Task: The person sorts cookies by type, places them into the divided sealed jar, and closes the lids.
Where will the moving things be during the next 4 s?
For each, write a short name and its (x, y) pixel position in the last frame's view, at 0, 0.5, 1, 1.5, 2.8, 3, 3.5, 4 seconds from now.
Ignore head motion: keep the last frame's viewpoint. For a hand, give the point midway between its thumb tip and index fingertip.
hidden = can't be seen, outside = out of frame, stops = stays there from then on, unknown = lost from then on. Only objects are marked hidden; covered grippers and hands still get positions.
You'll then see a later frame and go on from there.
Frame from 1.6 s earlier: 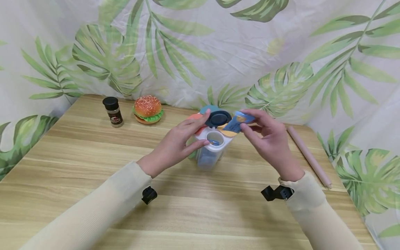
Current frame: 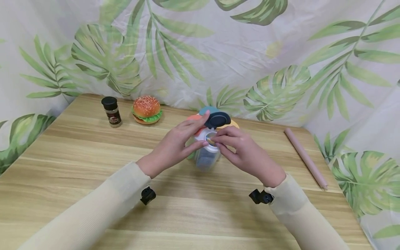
dark blue flip lid of the jar: (218, 120) (218, 120) (218, 120) (216, 122) (211, 140) stops
left hand: (201, 129) (201, 129) (201, 129) (203, 125) (201, 138) stops
right hand: (206, 144) (210, 142) (219, 117) (216, 121) (212, 145) stops

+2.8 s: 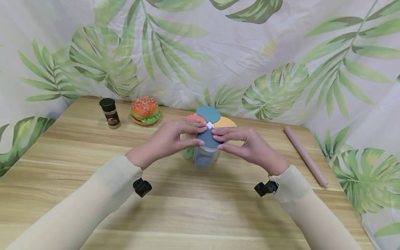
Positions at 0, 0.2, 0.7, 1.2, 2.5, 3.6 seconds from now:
left hand: (198, 138) (197, 138) (197, 138) (198, 138) (197, 138) (184, 107)
right hand: (209, 144) (209, 145) (208, 146) (209, 146) (208, 146) (222, 139)

